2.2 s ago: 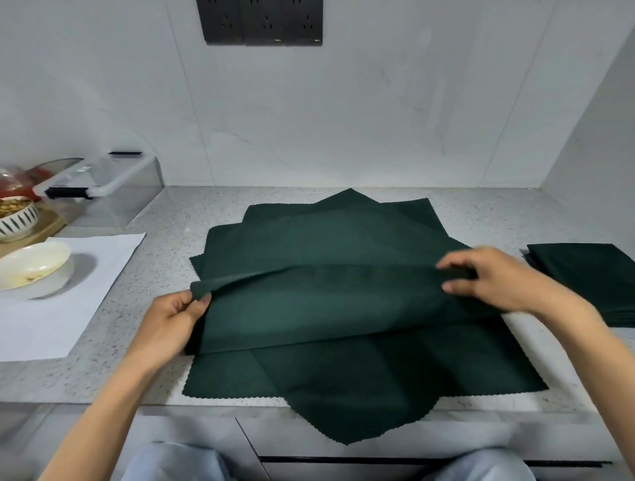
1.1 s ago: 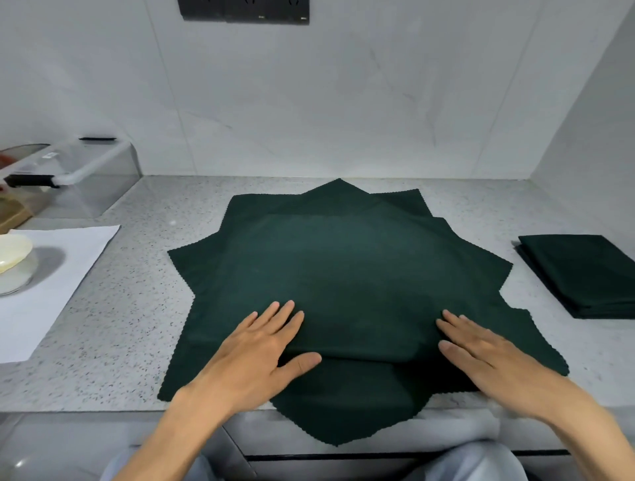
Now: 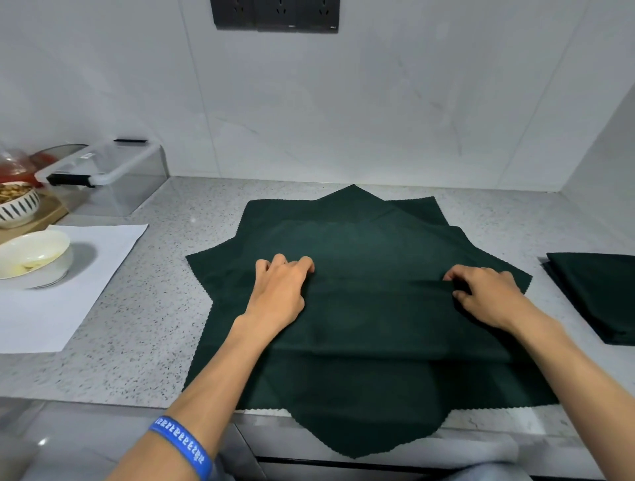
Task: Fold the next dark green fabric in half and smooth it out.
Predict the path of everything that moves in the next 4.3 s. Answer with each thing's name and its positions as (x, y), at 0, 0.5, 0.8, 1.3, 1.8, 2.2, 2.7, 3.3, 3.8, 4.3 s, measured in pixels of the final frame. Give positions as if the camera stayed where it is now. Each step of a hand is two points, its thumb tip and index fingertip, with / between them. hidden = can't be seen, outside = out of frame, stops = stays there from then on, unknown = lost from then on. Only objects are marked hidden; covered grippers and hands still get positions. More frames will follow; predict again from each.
dark green fabric: (367, 290) (369, 286) (355, 292) (359, 295) (361, 292) (362, 289) (357, 287) (349, 268) stops
left hand: (289, 284)/(309, 268) (314, 295)/(312, 273) (324, 336)/(312, 306) (348, 358)/(343, 322) (298, 352)/(306, 310) (217, 374)/(247, 329) (198, 288)/(209, 283) (239, 238)/(234, 236) (221, 282)/(229, 272) (226, 278)/(227, 261)
right hand: (457, 289)/(446, 280) (437, 300)/(438, 280) (364, 361)/(366, 332) (364, 364)/(368, 332) (500, 365)/(496, 320) (536, 362)/(505, 324) (525, 280)/(528, 300) (462, 241)/(464, 249) (479, 272)/(474, 269) (477, 274)/(469, 257)

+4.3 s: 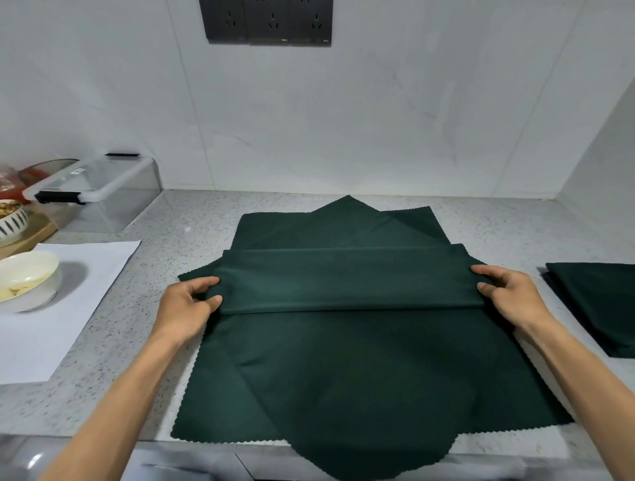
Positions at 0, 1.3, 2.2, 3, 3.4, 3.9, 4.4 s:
dark green fabric: (347, 280) (347, 279) (354, 281) (393, 228) (343, 325) (350, 317) (352, 320)
left hand: (222, 297)/(222, 279) (314, 293)/(306, 271) (265, 286)/(268, 285) (398, 262)/(407, 264) (290, 385)/(337, 375) (304, 406)/(349, 394) (321, 427)/(352, 393)
right hand: (477, 286)/(469, 269) (311, 325)/(318, 285) (434, 319)/(449, 291) (414, 163)/(378, 183) (364, 246)/(358, 243) (377, 251)/(378, 233) (429, 430)/(391, 375)

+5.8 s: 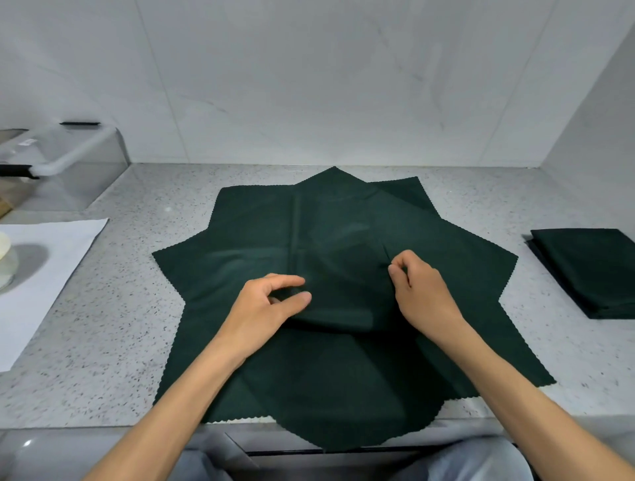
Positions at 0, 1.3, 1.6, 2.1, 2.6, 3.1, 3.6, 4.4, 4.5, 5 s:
dark green fabric: (342, 268) (333, 262) (336, 263) (342, 284) (332, 282) (333, 283) (329, 279) (342, 268) (350, 265) (359, 236)
left hand: (309, 299)/(309, 280) (311, 299)/(310, 266) (282, 297)/(306, 266) (274, 293)/(314, 283) (285, 298)/(289, 295) (286, 302)/(292, 300) (295, 282)/(288, 257) (285, 236)/(281, 220) (294, 248)/(287, 231) (278, 266)/(300, 256)
right hand: (395, 264)/(395, 279) (365, 289)/(358, 259) (396, 296)/(366, 267) (392, 300)/(371, 282) (373, 280)/(372, 297) (383, 271)/(382, 288) (341, 329)/(333, 297) (369, 216)/(360, 225) (376, 233)/(369, 237) (419, 269)/(394, 248)

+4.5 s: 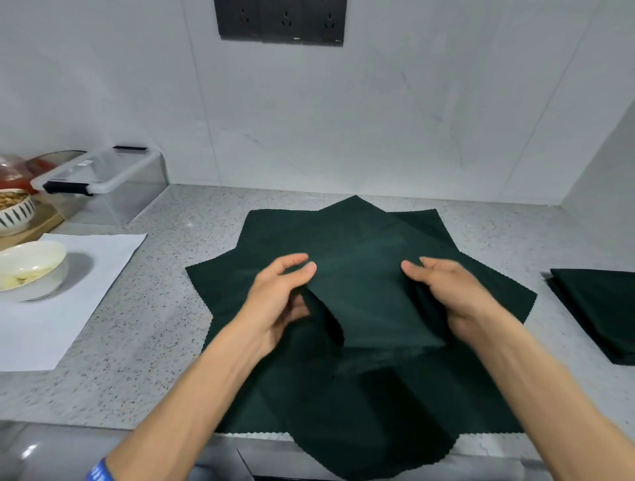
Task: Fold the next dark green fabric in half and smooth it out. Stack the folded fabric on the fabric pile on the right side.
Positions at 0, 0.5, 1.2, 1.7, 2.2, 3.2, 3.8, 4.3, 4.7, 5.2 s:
dark green fabric: (372, 293) (381, 266) (357, 322) (359, 324) (362, 322) (570, 327) outside (627, 303) stops
dark green fabric: (308, 337) (308, 337) (308, 337) (308, 337) (308, 337) (308, 337) (308, 337) (308, 337) (308, 337) (356, 360)
left hand: (319, 273)/(313, 256) (304, 289)/(325, 280) (319, 314)/(329, 298) (341, 311)/(327, 288) (324, 333)/(319, 314) (541, 333)/(503, 274) (605, 316)/(598, 290) (546, 309)/(558, 301) (372, 361)/(387, 344) (316, 445)/(348, 401)
right hand: (397, 264)/(390, 266) (437, 300)/(414, 279) (372, 312)/(378, 285) (387, 298)/(400, 277) (393, 302)/(395, 311) (606, 326)/(596, 298) outside outside/(629, 314) (411, 378)/(396, 354) (390, 400)/(376, 374)

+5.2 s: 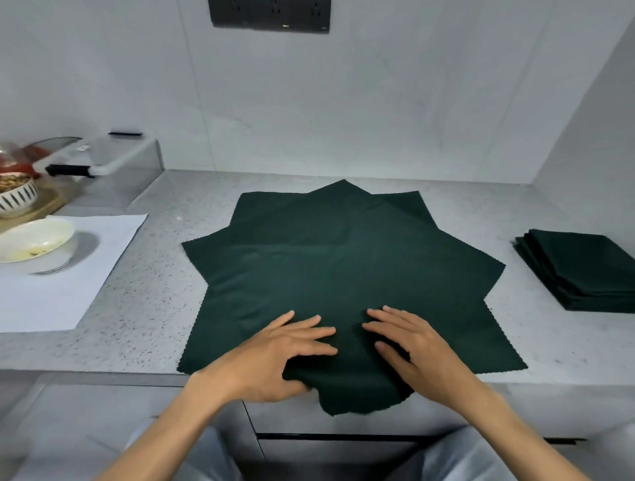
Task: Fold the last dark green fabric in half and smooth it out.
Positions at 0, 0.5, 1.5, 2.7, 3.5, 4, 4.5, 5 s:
dark green fabric: (343, 273) (347, 270) (344, 271) (344, 272) (349, 275) (347, 260) (351, 281) (345, 259)
left hand: (313, 380)/(340, 344) (298, 318)/(329, 308) (245, 303)/(248, 282) (253, 285)/(257, 268) (256, 271)/(259, 266) (272, 279)/(285, 256) (240, 327)/(244, 318) (248, 261)/(236, 246)
right hand: (376, 342)/(364, 324) (391, 359)/(375, 320) (423, 255)/(413, 232) (415, 243)/(414, 233) (377, 210)/(382, 210) (397, 282)/(393, 252) (489, 337)/(484, 335) (441, 245)/(427, 238)

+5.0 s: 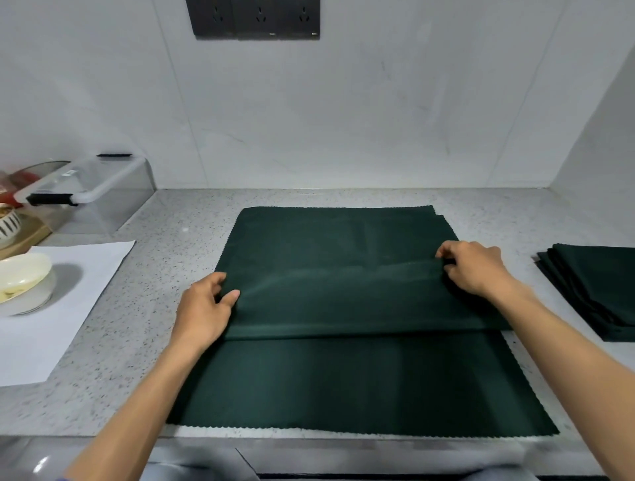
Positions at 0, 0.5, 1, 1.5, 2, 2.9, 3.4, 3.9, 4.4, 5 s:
dark green fabric: (347, 281) (350, 276) (354, 280) (353, 281) (350, 283) (346, 281) (348, 277) (358, 305) (351, 291) (352, 293)
left hand: (239, 293)/(226, 276) (308, 322)/(294, 291) (307, 331)/(292, 297) (272, 331)/(258, 302) (320, 322)/(310, 292) (282, 343)/(262, 306) (212, 338)/(235, 307) (205, 295)/(208, 302) (219, 305)/(222, 286) (299, 299)/(299, 282)
right hand: (454, 265)/(438, 257) (398, 310)/(402, 285) (411, 326)/(408, 291) (409, 327)/(408, 292) (410, 323)/(414, 288) (473, 333)/(470, 298) (499, 321)/(476, 291) (522, 276)/(514, 273) (474, 282)/(474, 269) (411, 277)/(415, 269)

